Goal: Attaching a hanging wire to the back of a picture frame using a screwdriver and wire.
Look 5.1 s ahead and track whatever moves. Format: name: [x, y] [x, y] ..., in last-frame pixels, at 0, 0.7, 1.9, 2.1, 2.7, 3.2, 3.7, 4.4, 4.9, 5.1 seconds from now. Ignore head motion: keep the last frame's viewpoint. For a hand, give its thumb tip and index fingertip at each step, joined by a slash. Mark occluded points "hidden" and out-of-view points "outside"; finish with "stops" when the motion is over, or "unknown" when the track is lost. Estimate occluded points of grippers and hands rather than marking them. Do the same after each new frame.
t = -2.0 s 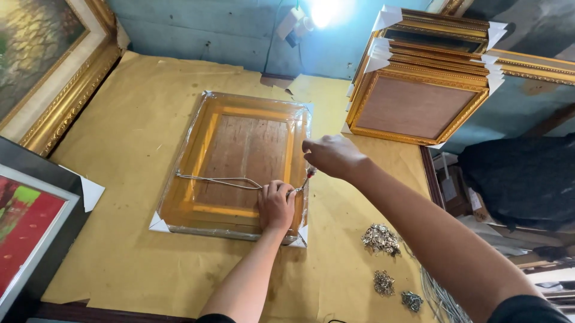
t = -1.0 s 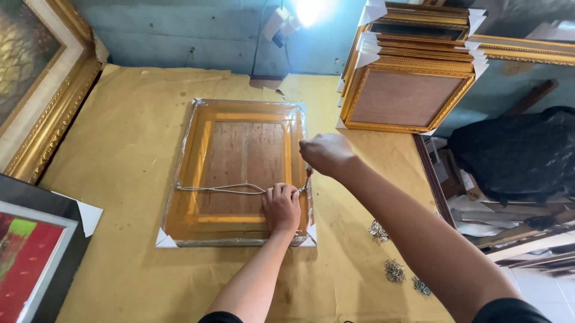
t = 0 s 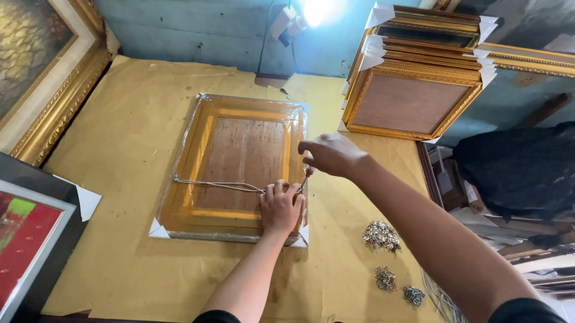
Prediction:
screwdriver with clear handle and red collar: [309, 170] [315, 173] [316, 173] [317, 173] [318, 182] [324, 238] stops
gray hanging cord: [234, 186] [237, 187] [234, 185] [232, 184] [231, 185] [232, 187] [233, 194] [234, 200] stops
small metal hanger ring: [300, 189] [300, 189] [300, 189] [300, 189] [300, 189] [299, 198] [302, 206] [298, 211] [302, 215] [303, 216]
left hand: [301, 197]/[298, 188] [298, 196]/[294, 195] [292, 194]/[290, 195] [292, 194]/[290, 195] [291, 195]/[290, 195] [291, 202]/[291, 202] [295, 211]/[292, 210] [292, 214]/[290, 212] [296, 220]/[297, 214] [314, 232]/[308, 211]
right hand: [308, 161]/[304, 154] [321, 161]/[318, 160] [326, 169]/[307, 157] [323, 167]/[327, 165] [319, 184]/[327, 180] [316, 257]/[327, 255] [312, 217]/[306, 212] [300, 217]/[303, 213] [320, 226]/[316, 235] [356, 239]/[353, 244]

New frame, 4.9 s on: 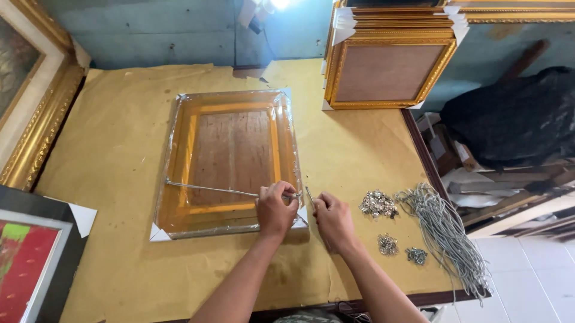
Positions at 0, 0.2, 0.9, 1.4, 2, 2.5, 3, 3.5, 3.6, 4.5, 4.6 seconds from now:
screwdriver with clear handle and red collar: [312, 199] [312, 199] [312, 199] [329, 216] [281, 196] [197, 200] [163, 184] [157, 185] [158, 185] [151, 183] [160, 178]
plastic-wrapped picture frame: [233, 160] [233, 160] [233, 160] [233, 160] [227, 163] [224, 171] [200, 173] stops
gray hanging cord: [234, 191] [232, 193] [236, 205] stops
left hand: [294, 200]/[293, 195] [312, 209]/[304, 190] [378, 257]/[374, 241] [311, 223]/[319, 226] [228, 214]/[209, 198] [203, 231]/[196, 218] [180, 217]/[183, 204] [179, 218]/[181, 205] stops
right hand: [317, 202]/[315, 212] [354, 209]/[352, 215] [424, 264]/[427, 247] [320, 242]/[328, 218] [291, 217]/[285, 195] [218, 200]/[222, 191] [175, 178]/[184, 170] [163, 180]/[173, 173] [164, 180]/[173, 173] [169, 168]/[163, 176] [174, 165]/[153, 163]

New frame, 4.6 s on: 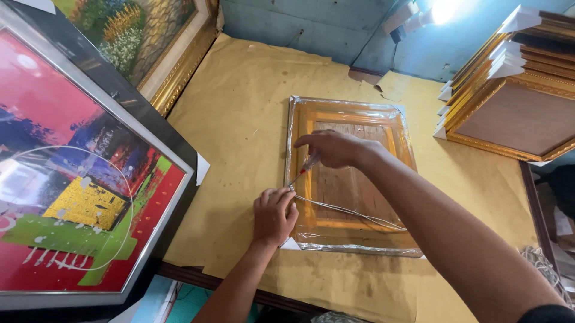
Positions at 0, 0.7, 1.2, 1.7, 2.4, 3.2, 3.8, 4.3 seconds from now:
right hand: [321, 156]/[299, 148] [308, 164]/[304, 159] [306, 154]/[304, 146] [311, 146]/[323, 147] [296, 147]/[314, 142] [317, 158]/[318, 150] [300, 148]/[318, 153] [312, 157]/[307, 158]

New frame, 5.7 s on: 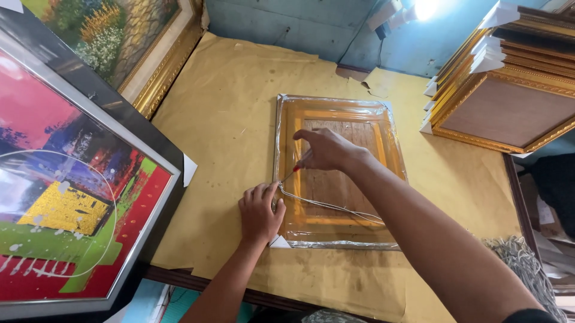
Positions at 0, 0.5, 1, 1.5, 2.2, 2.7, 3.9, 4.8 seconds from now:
screwdriver with clear handle and red collar: [301, 162] [316, 203] [313, 203] [333, 190] stops
gray hanging cord: [337, 208] [337, 208] [337, 208] [361, 216] [325, 208] [332, 207] [445, 249] [399, 242]
small metal hanger ring: hidden hidden [407, 220] [407, 220] [407, 220] [407, 220] hidden [418, 226]
left hand: [280, 202]/[277, 183] [279, 201]/[277, 182] [278, 201]/[276, 183] [280, 188]/[269, 178] [277, 200]/[273, 188] [287, 185]/[289, 182] [519, 266]/[524, 258] [362, 211]/[343, 183]
right hand: [299, 164]/[294, 143] [311, 187]/[303, 176] [302, 207]/[310, 201] [292, 181]/[293, 180] [307, 199]/[308, 192] [376, 217]/[377, 216] [530, 315]/[529, 302] [420, 230]/[422, 228]

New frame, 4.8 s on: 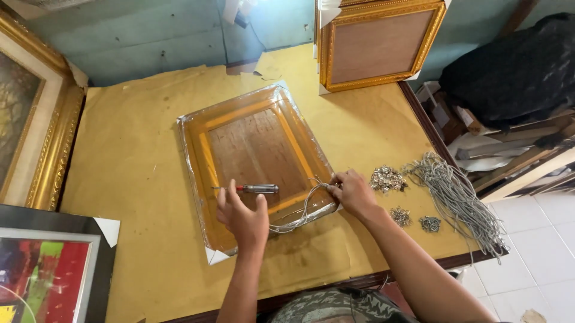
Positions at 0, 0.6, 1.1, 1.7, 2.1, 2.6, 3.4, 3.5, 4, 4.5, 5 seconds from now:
gray hanging cord: [304, 212] [249, 223] [236, 217] [232, 216] [235, 217] [235, 219] [233, 216] [233, 217] [234, 212] stops
small metal hanger ring: [331, 186] [313, 191] [300, 187] [300, 190] [304, 190] [298, 190] [305, 196] [306, 196] [307, 191] [303, 189] [302, 191]
left hand: [260, 199]/[233, 182] [303, 192]/[303, 190] [294, 190]/[293, 189] [287, 187]/[286, 190] [297, 191]/[294, 193] [288, 193]/[287, 193] [297, 199]/[296, 197] [299, 199]/[297, 199] [297, 192]/[296, 192] [295, 196]/[293, 193] [291, 195]/[292, 193]
right hand: [330, 189]/[332, 187] [318, 189]/[316, 197] [298, 189]/[298, 189] [303, 190]/[302, 191] [306, 190]/[305, 189] [299, 190]/[297, 191] [302, 198]/[298, 188] [305, 199]/[305, 189] [311, 193]/[323, 184] [304, 193]/[317, 184] [308, 191]/[317, 184]

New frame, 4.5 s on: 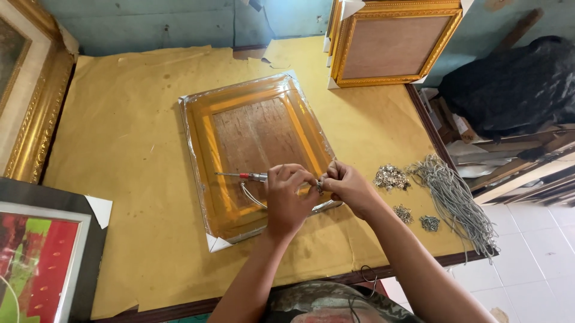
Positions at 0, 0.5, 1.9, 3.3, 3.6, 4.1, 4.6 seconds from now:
gray hanging cord: [256, 201] [256, 200] [263, 207] [257, 204] [258, 203] [258, 204] [284, 203]
small metal hanger ring: [320, 183] [318, 185] [313, 187] [315, 183] [321, 178] [320, 176] [334, 161]
left hand: [313, 189]/[313, 186] [310, 188]/[312, 186] [304, 186]/[302, 184] [310, 185]/[314, 181] [320, 188]/[318, 182] [318, 185]/[305, 170] [292, 179]/[277, 168]
right hand: [321, 186]/[335, 178] [324, 185]/[335, 178] [317, 191]/[326, 184] [318, 183]/[313, 182] [325, 179]/[321, 178] [323, 180]/[320, 177] [332, 168]/[338, 155]

